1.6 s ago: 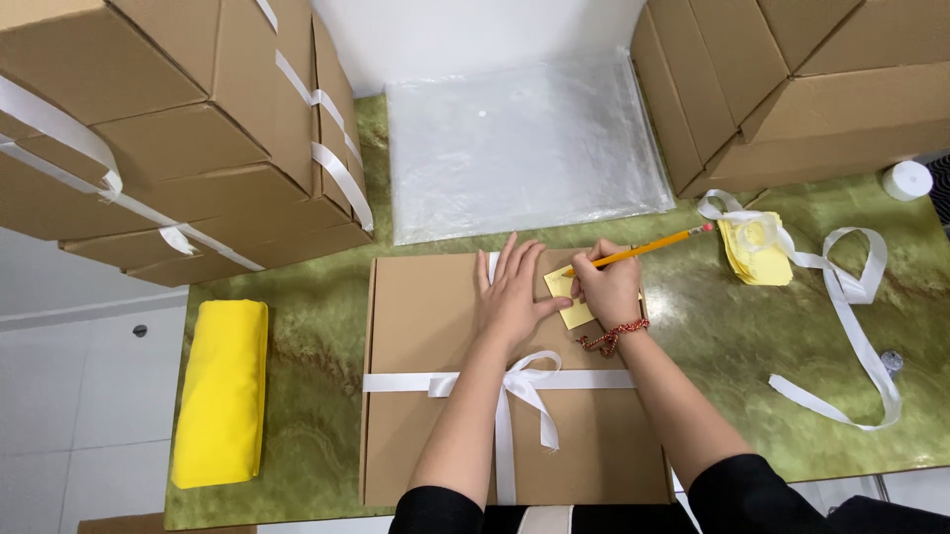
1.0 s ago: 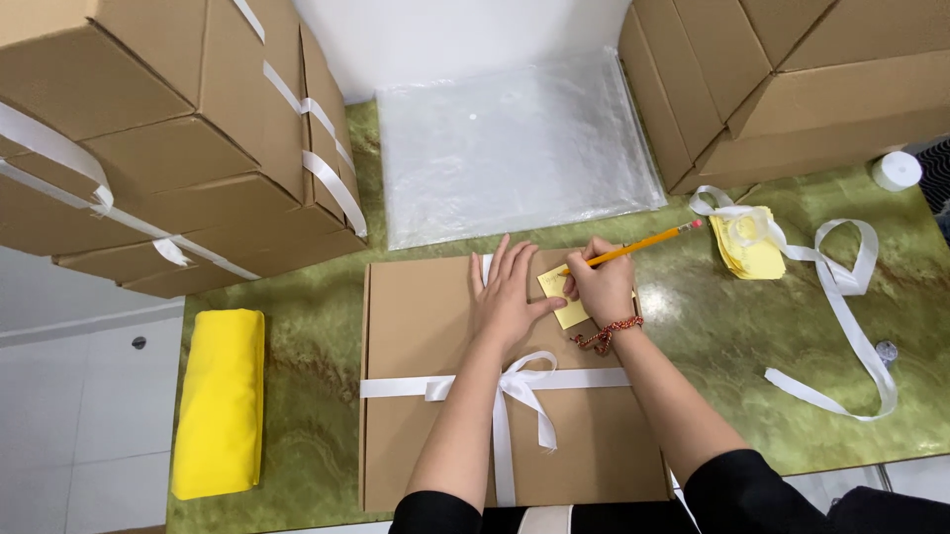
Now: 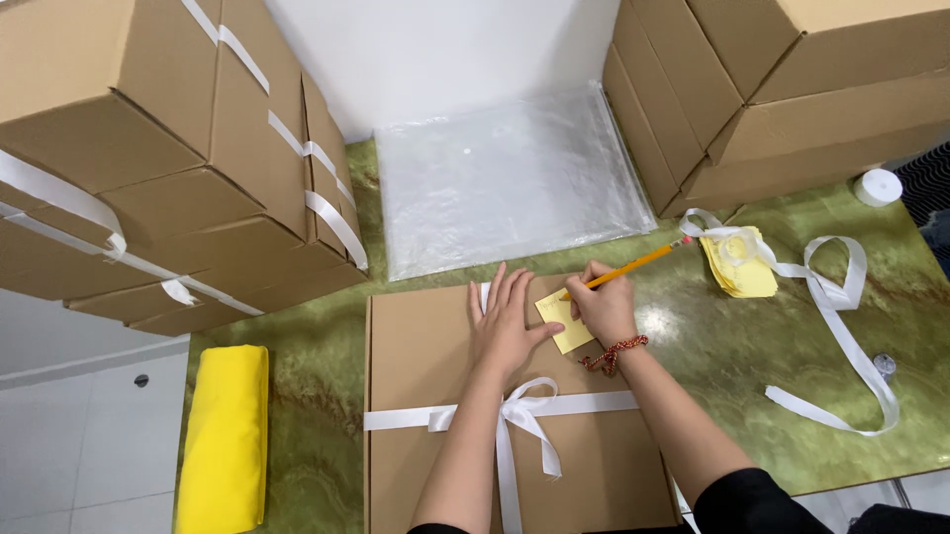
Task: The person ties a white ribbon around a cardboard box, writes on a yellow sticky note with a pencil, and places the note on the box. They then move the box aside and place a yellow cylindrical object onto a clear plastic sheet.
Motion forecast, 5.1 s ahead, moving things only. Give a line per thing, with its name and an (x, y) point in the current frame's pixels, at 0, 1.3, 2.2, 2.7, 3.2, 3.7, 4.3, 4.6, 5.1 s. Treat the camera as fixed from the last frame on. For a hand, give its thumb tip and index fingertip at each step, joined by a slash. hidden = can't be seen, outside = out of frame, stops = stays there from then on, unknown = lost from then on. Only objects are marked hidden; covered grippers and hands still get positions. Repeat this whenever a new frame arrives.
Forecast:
orange pencil: (626, 268) (634, 265) (640, 267) (645, 267) (633, 268) (606, 280) (612, 275) (610, 274) (623, 274)
right hand: (573, 282)/(579, 295) (584, 276)/(587, 290) (591, 274)/(593, 288) (595, 274)/(596, 286) (579, 287)/(583, 299) (559, 298)/(564, 310) (568, 296)/(571, 306) (567, 297)/(571, 306) (574, 294)/(578, 306)

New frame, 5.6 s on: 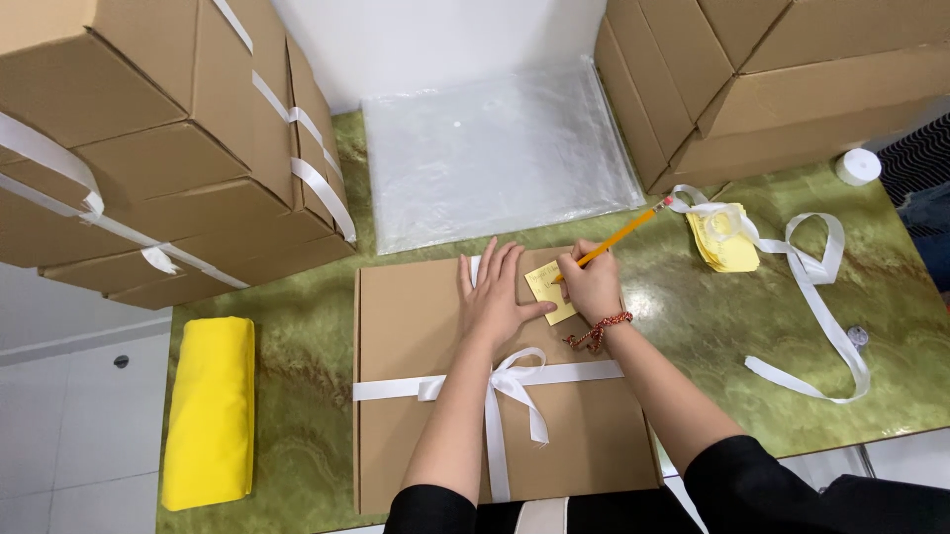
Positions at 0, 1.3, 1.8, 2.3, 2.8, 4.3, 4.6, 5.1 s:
orange pencil: (612, 240) (624, 236) (623, 238) (627, 235) (631, 238) (647, 236) (650, 240) (687, 239)
right hand: (566, 262)/(570, 274) (575, 255)/(577, 268) (577, 258)/(580, 268) (580, 257)/(583, 268) (585, 256)/(588, 267) (597, 249)/(599, 260) (599, 251)/(600, 261) (640, 259)/(638, 270)

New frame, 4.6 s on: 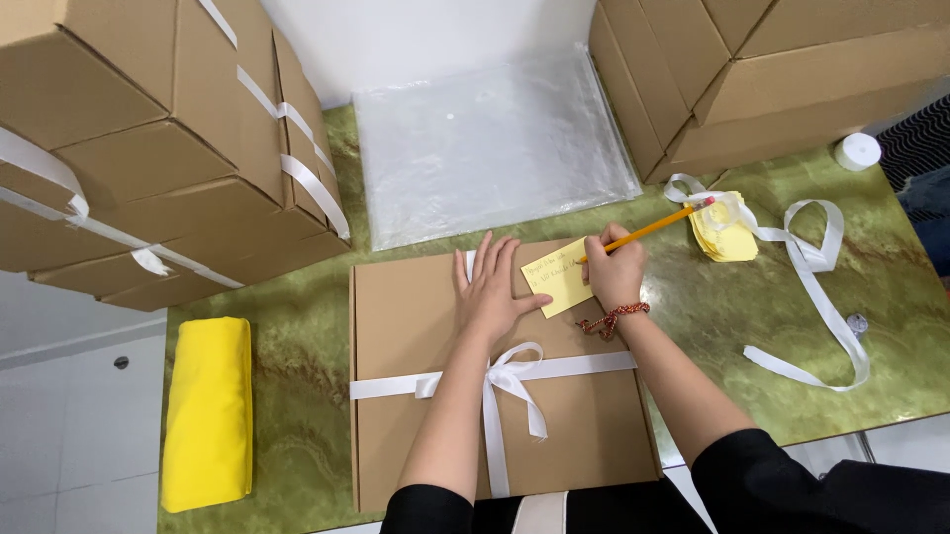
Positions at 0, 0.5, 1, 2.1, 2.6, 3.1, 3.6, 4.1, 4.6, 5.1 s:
orange pencil: (644, 231) (673, 226) (655, 295) stops
yellow sticky note with writing: (564, 277) (564, 277) (574, 274) (563, 273) (578, 251) (579, 247) (586, 252) (605, 253) (593, 262) (654, 265)
yellow sticky note pad: (564, 279) (564, 279) (574, 275) (563, 274) (582, 252) (594, 263) (602, 259) (619, 261) (607, 270) (688, 266)
left hand: (555, 301)/(519, 242) (541, 303)/(517, 241) (581, 308)/(567, 274) (554, 270)/(555, 272) (607, 265)/(577, 264) (605, 255)/(591, 248) (602, 254)/(591, 265) (622, 269)/(617, 271) (609, 270)/(606, 274) (649, 283)/(655, 287)
right hand: (596, 243)/(597, 253) (637, 250)/(635, 261) (650, 298)/(657, 274) (588, 271)/(589, 259) (599, 265)/(594, 268) (609, 260)/(608, 255) (623, 269)/(618, 235) (648, 251)/(621, 261) (629, 253)/(610, 265) (715, 270)/(701, 280)

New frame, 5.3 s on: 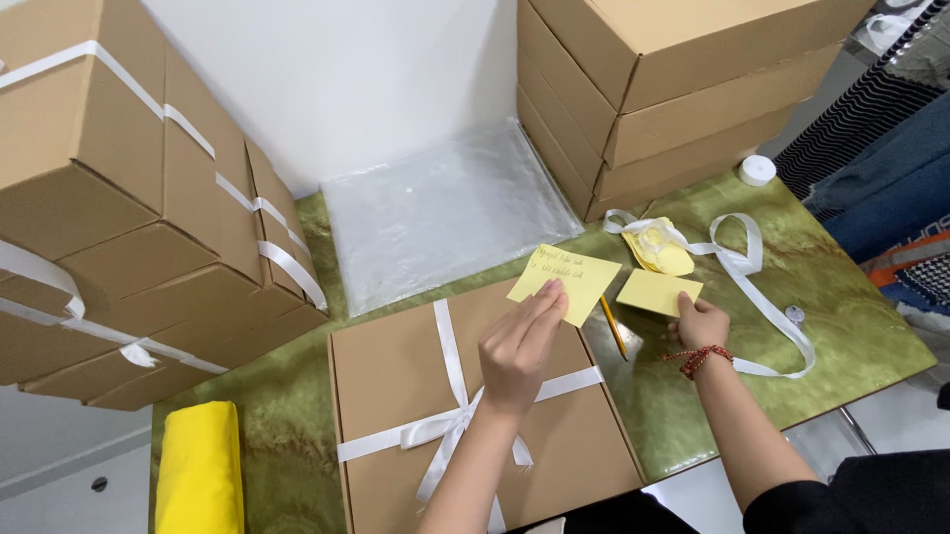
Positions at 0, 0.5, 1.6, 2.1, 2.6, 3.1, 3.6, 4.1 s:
yellow sticky note with writing: (564, 283) (481, 319) (402, 406) stops
left hand: (563, 301)/(568, 297) (478, 341)/(484, 338) (369, 415)/(361, 411) (368, 418)/(353, 393) (385, 425)/(371, 399) (386, 426)/(355, 405) (376, 427)/(354, 400) (374, 437)/(364, 414)
right hand: (673, 292)/(680, 299) (525, 301)/(529, 309) (418, 375)/(420, 368) (422, 385)/(414, 343) (415, 412)/(407, 379) (417, 431)/(408, 399) (420, 401)/(420, 368) (509, 364)/(512, 322)

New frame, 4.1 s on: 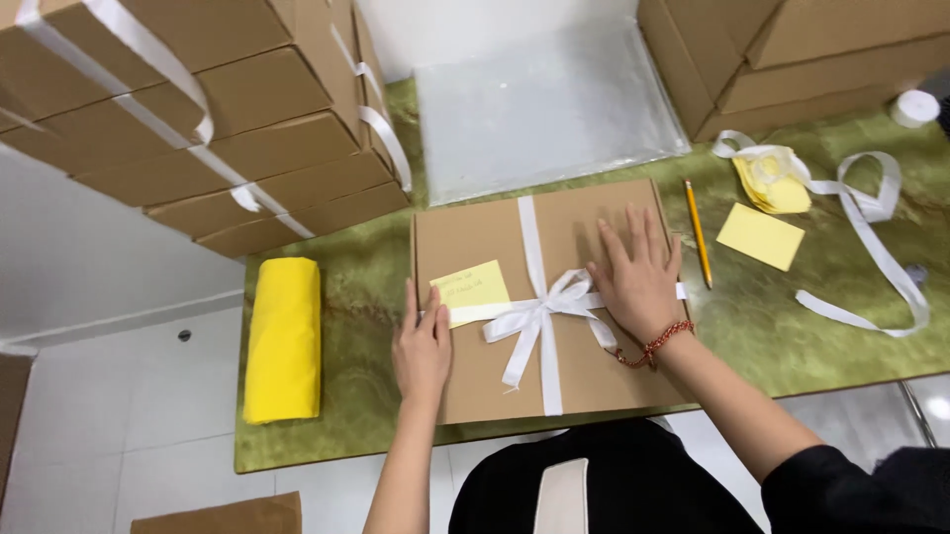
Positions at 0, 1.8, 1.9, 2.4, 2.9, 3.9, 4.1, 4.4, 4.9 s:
yellow sticky note with writing: (471, 292) outside outside outside outside hidden hidden hidden hidden
cardboard box with white ribbon bow: (548, 303) outside outside outside outside outside stops
clear plastic bag: (543, 114) (543, 114) (543, 114) (543, 114) (543, 114) (543, 114) (535, 110) (529, 116) (537, 138)
left hand: (445, 313)/(437, 292) outside outside outside outside (506, 219)/(514, 217) (547, 228)/(554, 227) (564, 222)/(568, 218) (582, 231)/(581, 237)
right hand: (590, 267)/(601, 225) outside outside outside outside (663, 155)/(663, 146) (663, 145)/(670, 141) (649, 141)/(657, 142) (630, 200)/(625, 207)

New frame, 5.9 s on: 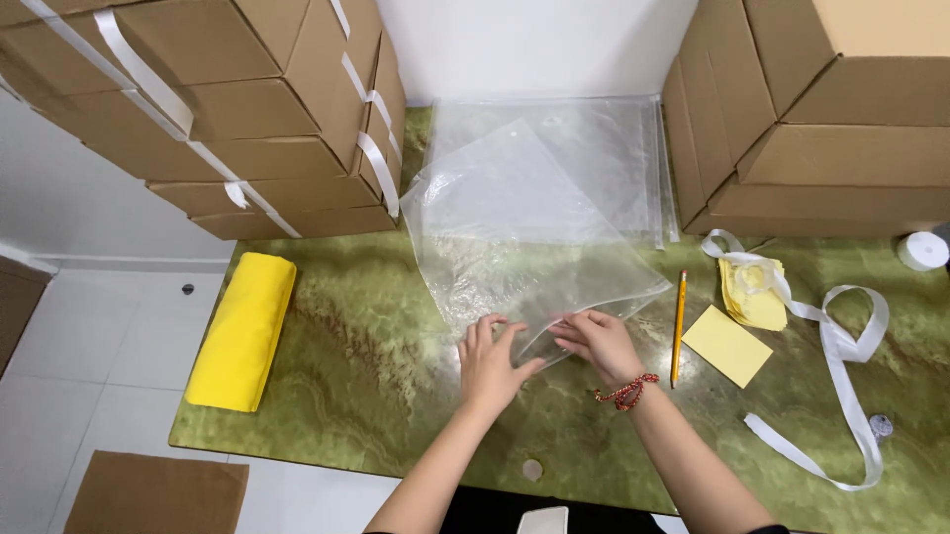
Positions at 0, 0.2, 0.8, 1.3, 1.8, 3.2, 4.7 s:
clear plastic bag: (522, 245) (524, 245) (560, 244) (538, 238) (538, 238) (535, 240) (543, 228)
yellow fabric roll: (242, 331) (242, 331) (242, 331) (239, 334) (273, 345) (626, 360) (549, 242)
left hand: (537, 359)/(521, 330) (495, 360)/(500, 349) (491, 339)/(491, 314) (253, 313)/(223, 307) (253, 347)/(256, 347) (504, 347)/(511, 329) (509, 341)/(529, 307)
right hand: (565, 315)/(562, 320) (585, 289)/(573, 297) (661, 292)/(633, 286) (452, 348)/(439, 355) (332, 335)/(330, 346) (636, 341)/(636, 335) (557, 239)/(534, 242)

